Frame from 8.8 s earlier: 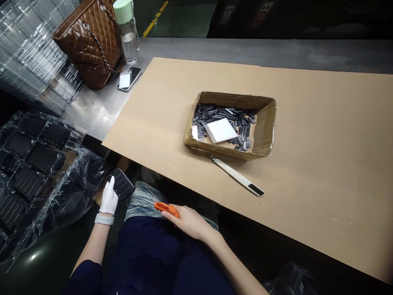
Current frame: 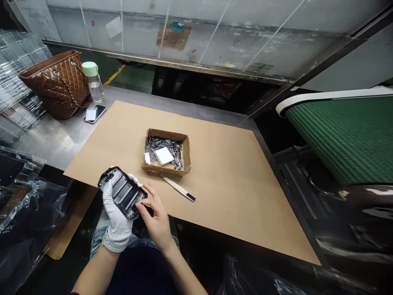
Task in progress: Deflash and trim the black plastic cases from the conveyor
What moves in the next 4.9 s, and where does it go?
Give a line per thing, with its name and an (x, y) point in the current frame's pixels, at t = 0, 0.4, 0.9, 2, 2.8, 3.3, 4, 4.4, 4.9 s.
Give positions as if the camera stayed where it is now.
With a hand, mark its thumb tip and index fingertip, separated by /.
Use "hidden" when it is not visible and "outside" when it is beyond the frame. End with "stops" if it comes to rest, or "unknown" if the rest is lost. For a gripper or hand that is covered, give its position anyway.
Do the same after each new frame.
black plastic case: (123, 193) (119, 191) (128, 199) (132, 208) (134, 208) (134, 208) (137, 206) (136, 203) (137, 203)
white utility knife: (179, 188) (179, 188) (163, 193) (142, 204) (137, 200) (136, 200) (139, 197) (150, 195) (154, 204)
left hand: (115, 182)/(125, 176) (106, 176)/(117, 166) (108, 180)/(122, 169) (115, 191)/(127, 177) (119, 193)/(135, 183) (118, 194)/(133, 186) (124, 194)/(133, 181) (136, 199)/(134, 182) (135, 196)/(134, 182)
right hand: (138, 208)/(134, 207) (182, 168)/(181, 158) (164, 200)/(159, 186) (138, 203)/(132, 186) (137, 202)/(131, 183) (137, 203)/(131, 183) (140, 198)/(132, 185) (138, 191)/(140, 203) (137, 197)/(134, 195)

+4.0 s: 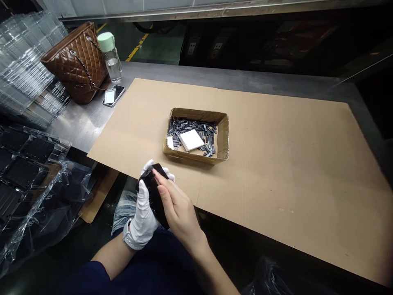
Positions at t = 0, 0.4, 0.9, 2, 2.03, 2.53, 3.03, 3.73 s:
white utility knife: (158, 184) (172, 185) (176, 194) (196, 181) (198, 179) (207, 173) stops
left hand: (142, 180)/(152, 167) (155, 187)/(154, 169) (154, 183)/(153, 169) (136, 170)/(154, 162) (135, 168)/(154, 162) (139, 171)/(151, 164) (149, 175)/(157, 169) (127, 166)/(151, 164)
right hand: (160, 186)/(151, 172) (157, 178)/(160, 191) (156, 184)/(152, 182) (180, 172)/(177, 176) (183, 171)/(180, 173) (165, 179)/(163, 176) (163, 178)/(160, 183) (189, 164)/(188, 166)

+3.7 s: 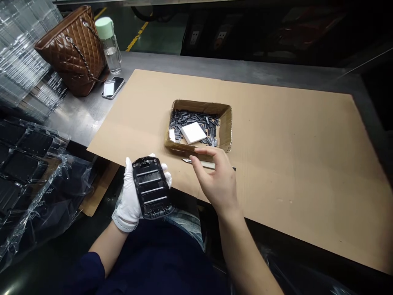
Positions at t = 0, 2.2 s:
white square sponge block: (193, 133) (159, 168)
left hand: (130, 159)/(154, 157) (155, 179)/(154, 181)
right hand: (193, 156)/(193, 158) (156, 177)/(149, 163)

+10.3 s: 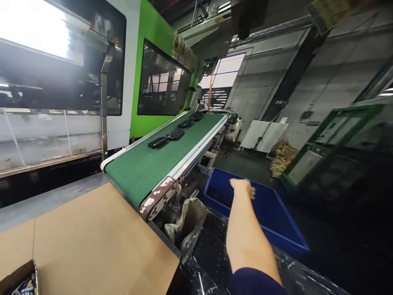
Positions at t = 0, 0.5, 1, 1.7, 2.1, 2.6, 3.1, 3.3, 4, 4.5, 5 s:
black plastic case: (159, 143) (156, 142) (130, 166) outside hidden hidden hidden hidden hidden hidden hidden

